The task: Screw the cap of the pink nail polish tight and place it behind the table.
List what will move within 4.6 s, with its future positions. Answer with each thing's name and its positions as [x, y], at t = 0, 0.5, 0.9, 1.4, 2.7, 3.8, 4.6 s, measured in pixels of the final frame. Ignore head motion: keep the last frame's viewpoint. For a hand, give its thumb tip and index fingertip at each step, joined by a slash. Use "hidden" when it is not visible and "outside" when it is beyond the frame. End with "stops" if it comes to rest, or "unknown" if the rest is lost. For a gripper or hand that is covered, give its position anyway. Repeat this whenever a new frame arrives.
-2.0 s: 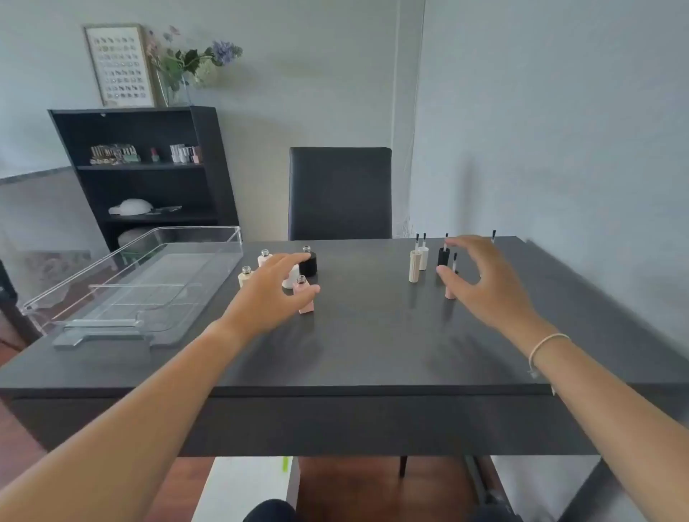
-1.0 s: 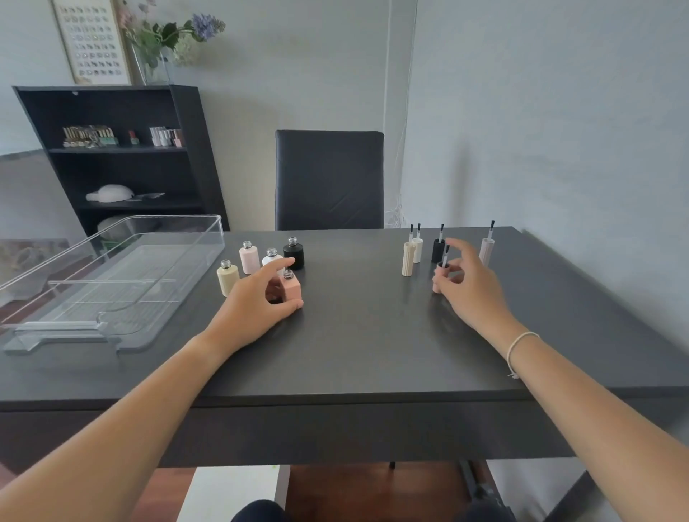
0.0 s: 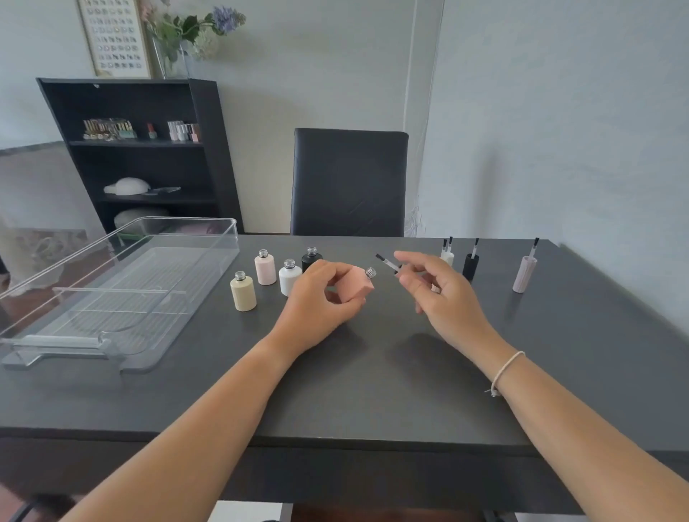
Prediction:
square pink nail polish bottle: [354, 284] [358, 286] [360, 288] [363, 291] stops
left hand: [362, 299]/[362, 275] [365, 300]/[359, 274] [365, 302]/[362, 274] [366, 306]/[366, 277] [372, 304]/[377, 275] stops
right hand: [401, 273]/[392, 257] [414, 273]/[409, 263] [413, 278]/[405, 268] [406, 289]/[394, 276] [406, 276]/[402, 283] stops

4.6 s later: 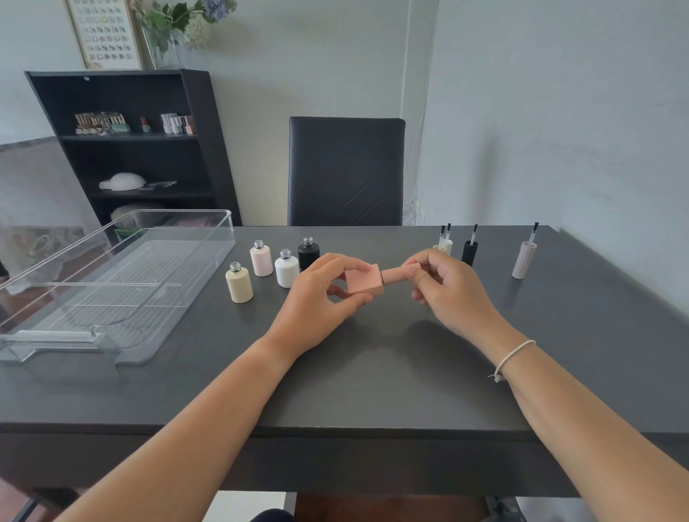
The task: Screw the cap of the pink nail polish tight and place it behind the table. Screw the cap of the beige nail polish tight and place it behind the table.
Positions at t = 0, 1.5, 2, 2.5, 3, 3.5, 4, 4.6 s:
square pink nail polish bottle: [364, 280] [368, 237] stops
pink brush cap: [399, 273] [370, 215] stops
beige nail polish bottle: [239, 284] [239, 284] [239, 284] [239, 284] [239, 284] [239, 284] [242, 280] [355, 256]
beige brush cap: [441, 244] [441, 244] [441, 244] [441, 244] [438, 266] [401, 274] [408, 273] [416, 269]
left hand: [370, 295]/[373, 268] [366, 300]/[362, 288] [366, 299]/[362, 287] [365, 301]/[362, 290] [361, 300]/[361, 290] [261, 248]/[250, 233] [246, 285]/[238, 259] [359, 264]/[365, 229]
right hand: [408, 263]/[402, 272] [373, 199]/[366, 202] [376, 199]/[364, 192] [447, 210]/[449, 213] [428, 263]/[435, 265] [392, 273]/[396, 275] [398, 271]/[403, 276] [400, 269]/[406, 272]

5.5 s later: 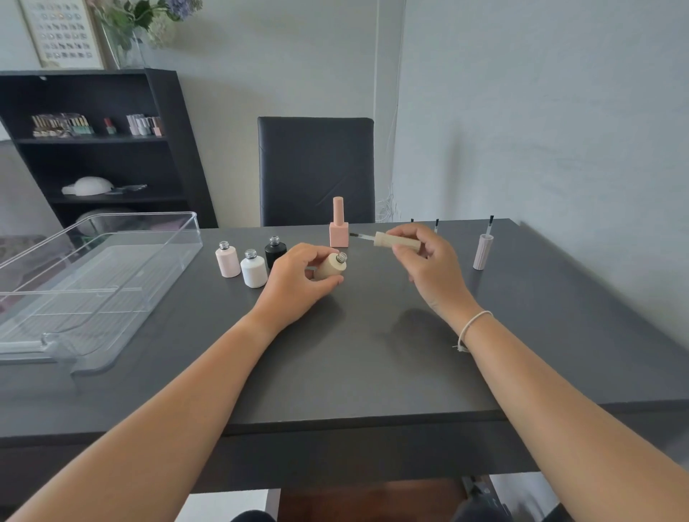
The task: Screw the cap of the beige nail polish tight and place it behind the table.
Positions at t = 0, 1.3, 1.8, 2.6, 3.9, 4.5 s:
beige brush cap: [397, 242] [373, 261] [373, 260] [373, 263] stops
left hand: [338, 279]/[340, 255] [345, 284]/[349, 255] [346, 283]/[348, 256] [348, 284]/[349, 253] stops
right hand: [396, 246]/[385, 240] [373, 265]/[368, 259] [378, 263]/[376, 261] [378, 254]/[380, 261] [377, 260]/[380, 262] [372, 255]/[383, 270]

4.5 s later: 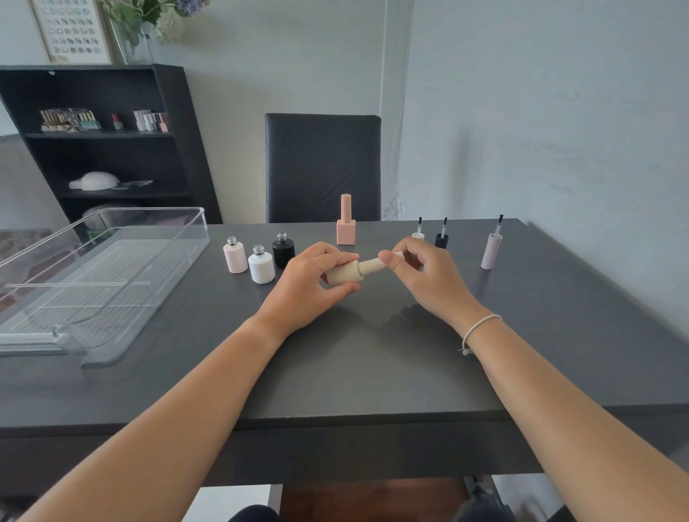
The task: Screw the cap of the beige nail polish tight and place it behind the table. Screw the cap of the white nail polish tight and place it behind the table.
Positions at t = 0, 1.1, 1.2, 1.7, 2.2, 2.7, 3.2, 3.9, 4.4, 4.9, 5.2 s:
beige nail polish bottle: [343, 273] [343, 273] [343, 273] [385, 262] [368, 226] stops
beige brush cap: [379, 263] [379, 260] [379, 260] [395, 230] [372, 203] stops
white nail polish bottle: [262, 267] [262, 267] [262, 267] [262, 267] [262, 267] [262, 267] [262, 267] [262, 267] [264, 260] [313, 257] [318, 260]
white brush cap: [418, 237] [418, 237] [418, 237] [418, 237] [418, 237] [418, 237] [418, 237] [418, 237] [411, 245] [358, 257] [369, 246]
left hand: [357, 284]/[360, 253] [357, 284]/[360, 254] [358, 283]/[360, 254] [361, 296]/[357, 268] [362, 298]/[359, 282] [363, 298]/[360, 283] [362, 297]/[360, 283] [272, 247]/[256, 228] [271, 266]/[263, 251] [321, 266]/[319, 243] [331, 270]/[325, 245]
right hand: [380, 252]/[390, 268] [385, 254]/[386, 259] [385, 252]/[388, 260] [393, 211]/[400, 220] [373, 187]/[376, 194] [368, 191]/[370, 194] [383, 177]/[380, 166] [409, 239]/[424, 229] [413, 240]/[415, 238] [355, 255]/[360, 253] [360, 246]/[347, 239]

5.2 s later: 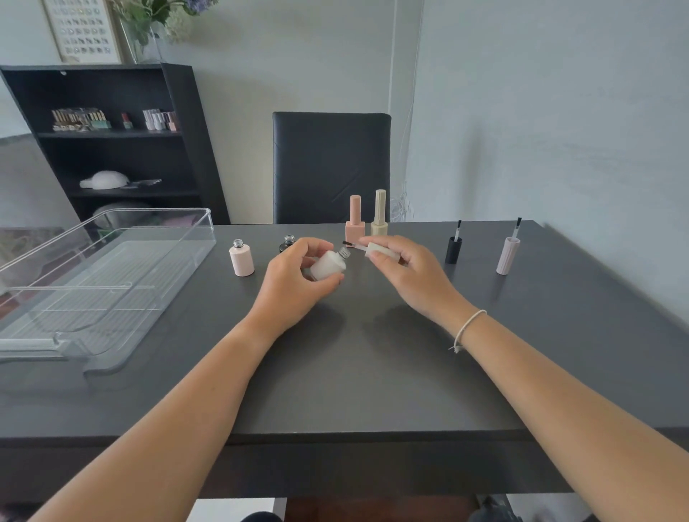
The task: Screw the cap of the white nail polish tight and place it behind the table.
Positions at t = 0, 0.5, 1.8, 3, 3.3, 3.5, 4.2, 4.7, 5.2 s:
white nail polish bottle: [327, 265] [331, 266] [342, 275] [340, 274] [341, 275] [339, 275] [340, 275] [368, 277] [326, 230]
white brush cap: [382, 253] [396, 244] [378, 265] [371, 264] [371, 266] [370, 264] [371, 264] [378, 252] [330, 207]
left hand: [340, 275]/[334, 249] [342, 278]/[340, 251] [355, 287]/[357, 259] [352, 287]/[354, 258] [353, 287]/[355, 258] [352, 287]/[352, 257] [353, 287]/[355, 258] [349, 299]/[344, 263] [336, 296]/[330, 280]
right hand: [370, 249]/[357, 242] [382, 245]/[383, 244] [368, 269]/[370, 259] [382, 243]/[391, 271] [377, 251]/[390, 276] [375, 262]/[380, 258] [374, 262]/[377, 263] [376, 247]/[380, 250] [334, 196]/[326, 198]

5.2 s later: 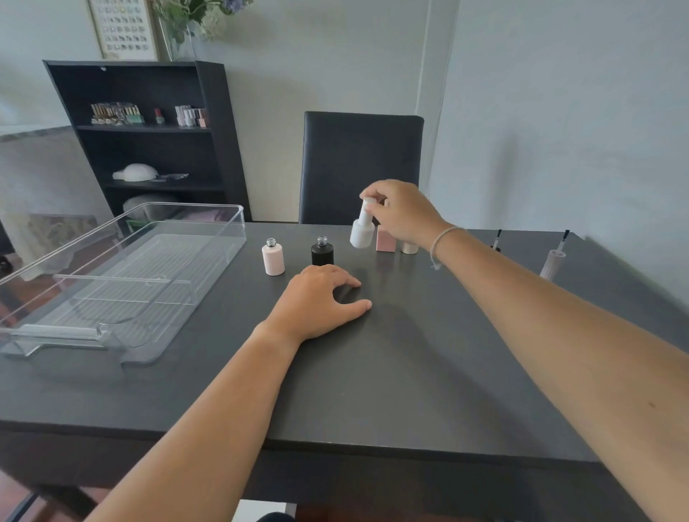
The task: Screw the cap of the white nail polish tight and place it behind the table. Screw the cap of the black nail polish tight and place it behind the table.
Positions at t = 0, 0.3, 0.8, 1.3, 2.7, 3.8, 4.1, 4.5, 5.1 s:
black nail polish bottle: [322, 253] [322, 253] [322, 253] [322, 253] [358, 263] [369, 273] stops
black brush cap: [495, 249] [495, 249] [495, 249] [495, 249] [424, 256] [414, 261] [409, 268] stops
left hand: [369, 301]/[361, 285] [370, 301]/[361, 285] [369, 299]/[361, 285] [334, 255]/[316, 228] [367, 276]/[364, 251] [379, 287]/[381, 258] stops
right hand: [371, 199]/[361, 200] [370, 201]/[357, 200] [373, 200]/[364, 194] [483, 229]/[505, 204] [405, 252]/[410, 249] [399, 264]/[400, 257] [405, 272]/[395, 263] [403, 265]/[404, 263] [410, 252]/[420, 280]

